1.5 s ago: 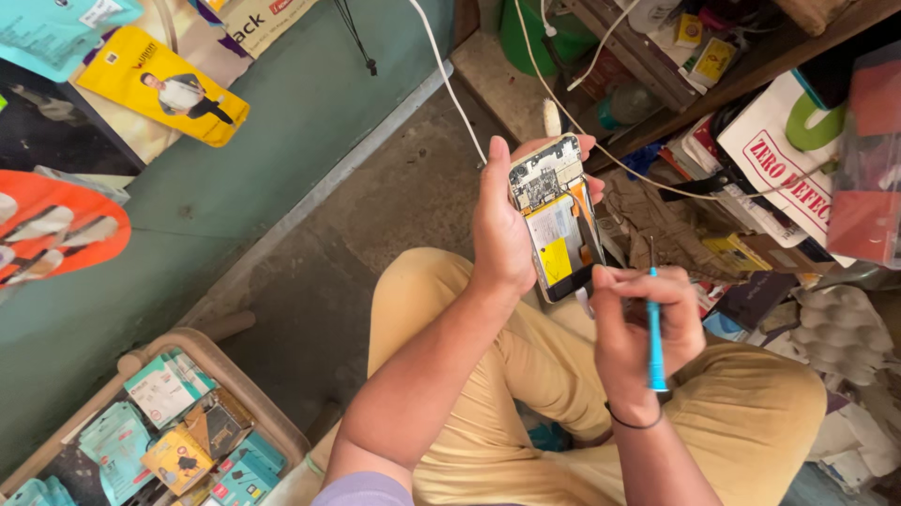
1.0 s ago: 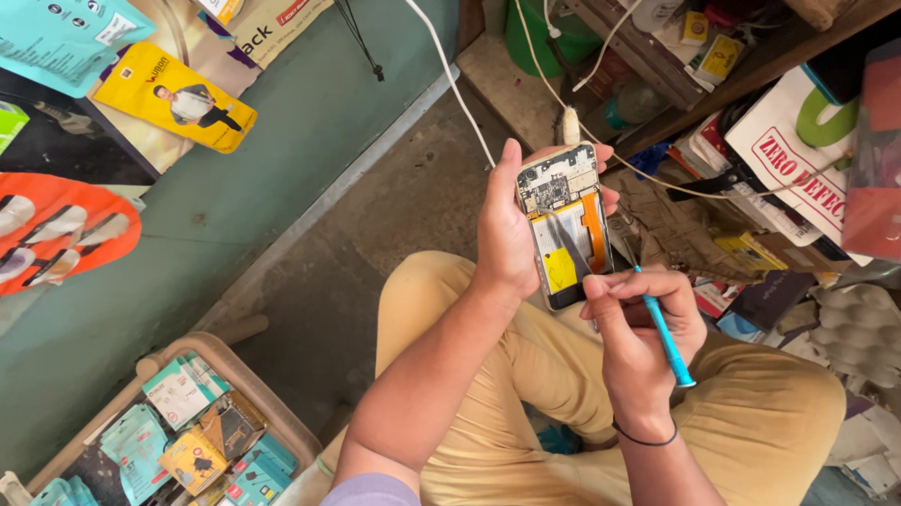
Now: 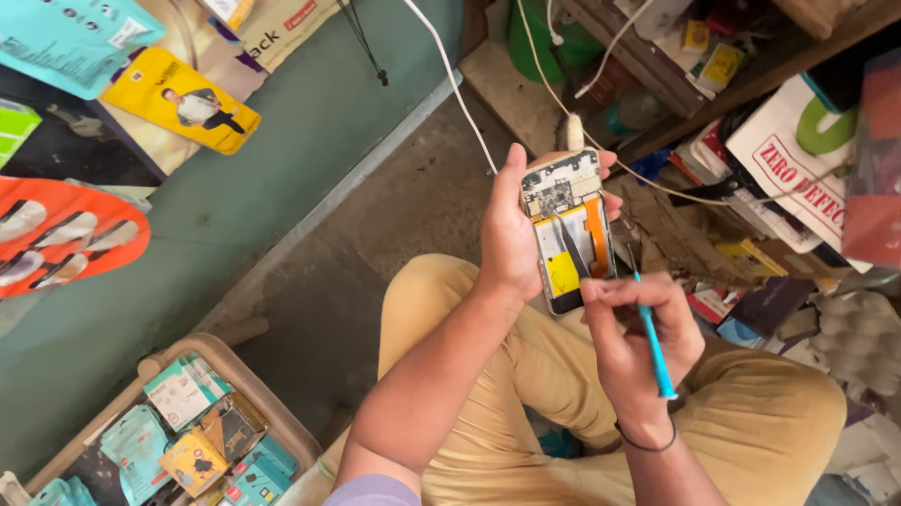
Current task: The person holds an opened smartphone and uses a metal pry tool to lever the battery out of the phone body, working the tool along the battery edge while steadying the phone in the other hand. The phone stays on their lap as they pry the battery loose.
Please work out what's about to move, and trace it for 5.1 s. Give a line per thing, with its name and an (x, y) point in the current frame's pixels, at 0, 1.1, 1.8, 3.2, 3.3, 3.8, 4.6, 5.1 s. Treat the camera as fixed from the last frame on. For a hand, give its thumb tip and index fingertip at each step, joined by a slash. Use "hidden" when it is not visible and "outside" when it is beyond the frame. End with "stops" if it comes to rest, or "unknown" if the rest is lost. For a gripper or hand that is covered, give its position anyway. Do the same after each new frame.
blue precision screwdriver: (652, 337) (650, 337) (646, 338) (662, 347) (663, 343) (665, 337) (664, 347) (641, 368)
right hand: (586, 292)/(612, 296) (586, 292)/(612, 298) (583, 291)/(608, 298) (594, 304)/(621, 308) (595, 304)/(622, 308) (595, 304)/(623, 304) (600, 300)/(628, 308) (587, 304)/(613, 318)

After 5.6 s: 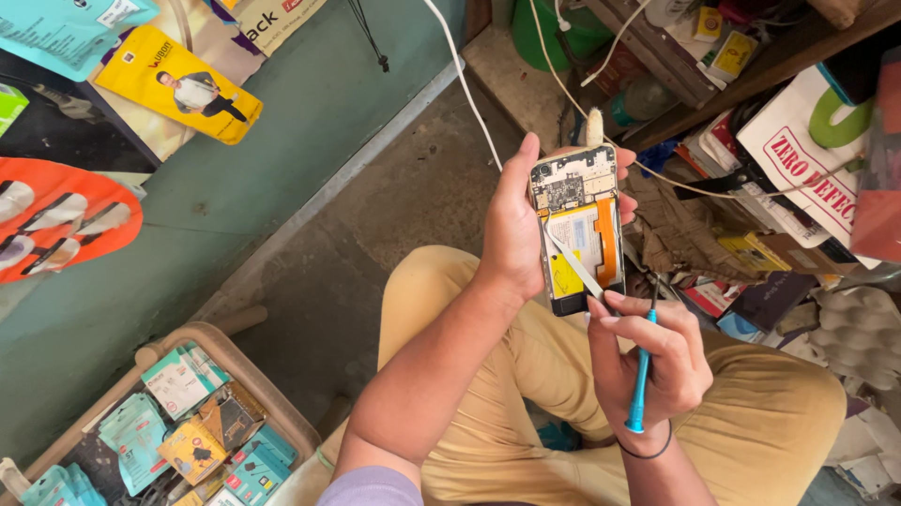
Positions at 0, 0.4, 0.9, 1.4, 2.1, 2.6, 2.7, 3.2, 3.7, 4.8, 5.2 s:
opened smartphone: (577, 229) (579, 231) (585, 233) (588, 234) (592, 237) (592, 236) (592, 235) (592, 237) (595, 237) (585, 236) (582, 234)
metal tweezers (pry tool): (580, 270) (584, 272) (626, 249) (619, 251) (634, 245) (630, 250) (631, 250) (632, 248) (650, 203) (666, 284) (610, 277)
blue precision screwdriver: (643, 370) (653, 375) (728, 348) (696, 333) (722, 335) (718, 340) (719, 341) (724, 338) (765, 246) (702, 365) (638, 365)
left hand: (527, 138)/(609, 152) (528, 137)/(611, 162) (545, 139)/(628, 161) (548, 139)/(631, 160) (556, 138)/(635, 171) (554, 138)/(635, 170) (556, 139)/(636, 170) (555, 140)/(636, 169) (559, 139)/(641, 171) (542, 138)/(624, 169) (537, 138)/(623, 158)
right hand: (593, 300)/(619, 317) (602, 300)/(624, 316) (662, 278)/(678, 280) (652, 285)/(655, 265) (665, 267)/(689, 276) (661, 274)/(690, 285) (663, 275)/(690, 285) (665, 268)/(692, 283) (695, 207)/(716, 210) (676, 326)/(685, 328) (608, 303)/(622, 312)

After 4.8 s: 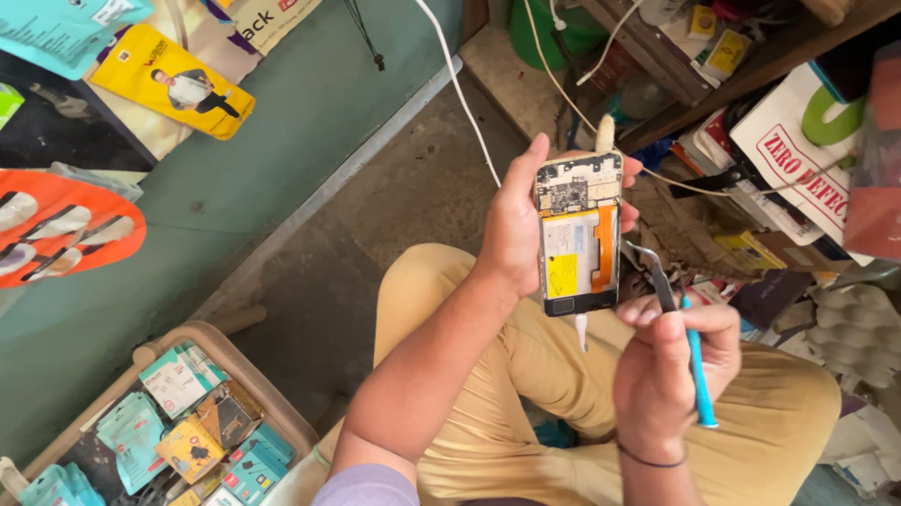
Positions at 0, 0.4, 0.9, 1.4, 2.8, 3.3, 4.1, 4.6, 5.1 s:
metal tweezers (pry tool): (660, 281) (604, 275) (587, 269) (586, 268) (584, 267) (580, 272) stops
blue precision screwdriver: (695, 361) (631, 361) (611, 359) (610, 359) (606, 357) stops
right hand: (669, 323)/(679, 325) (602, 300)/(616, 309) (584, 296)/(600, 304) (584, 298)/(600, 303) (582, 294)/(596, 304) (576, 294)/(593, 307) stops

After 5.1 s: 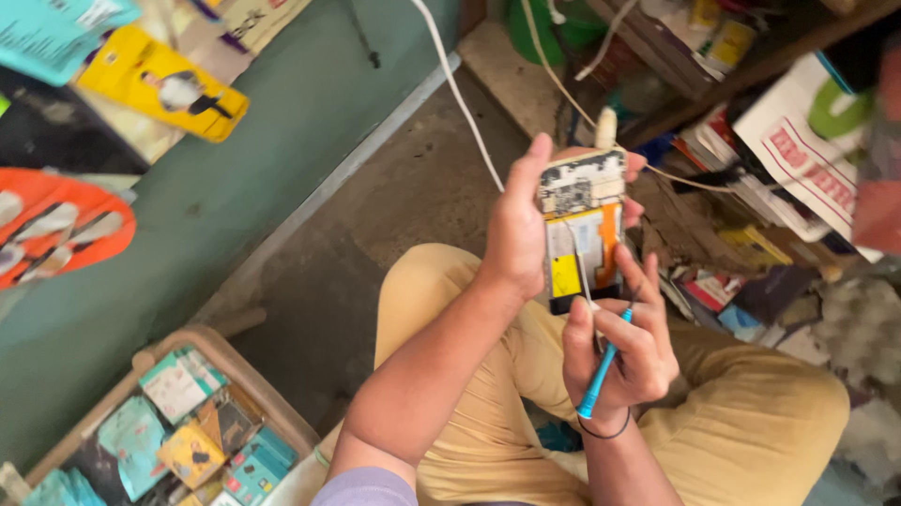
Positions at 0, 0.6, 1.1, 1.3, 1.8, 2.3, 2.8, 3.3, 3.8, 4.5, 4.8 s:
opened smartphone: (583, 232) (581, 231) (581, 230) (580, 229) (580, 229) (571, 215) (556, 203) (560, 203) stops
metal tweezers (pry tool): (581, 273) (586, 270) (588, 273) (579, 273) (580, 271) (565, 270) (542, 251) (544, 244) (546, 243) stops
blue precision screwdriver: (607, 363) (610, 361) (609, 363) (602, 366) (603, 364) (595, 359) (577, 336) (583, 330) stops
left hand: (536, 138)/(619, 151) (533, 138)/(612, 159) (532, 139)/(613, 159) (533, 137)/(614, 160) (532, 137)/(612, 158) (516, 128)/(598, 137) (491, 119)/(586, 119) (497, 121)/(586, 122) (502, 121)/(587, 124) stops
right hand: (580, 299)/(594, 310) (584, 296)/(598, 310) (583, 297)/(600, 310) (579, 302)/(591, 311) (580, 299)/(592, 308) (567, 295)/(579, 304) (544, 273)/(561, 286) (549, 267)/(564, 281) (551, 267)/(566, 281) stops

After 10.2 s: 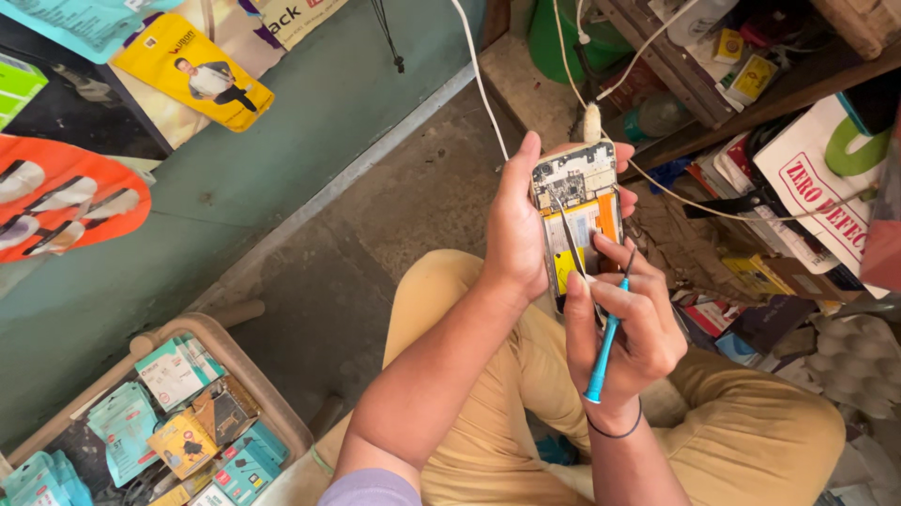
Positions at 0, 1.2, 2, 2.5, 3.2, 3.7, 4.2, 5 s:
blue precision screwdriver: (608, 339) (613, 340) (627, 335) (628, 335) (625, 335) (625, 334) (623, 338) (626, 344)
right hand: (575, 275)/(589, 287) (580, 272)/(594, 285) (587, 268)/(602, 283) (590, 266)/(606, 283) (585, 269)/(601, 286) (585, 268)/(601, 284) (583, 269)/(599, 286) (592, 274)/(607, 289)

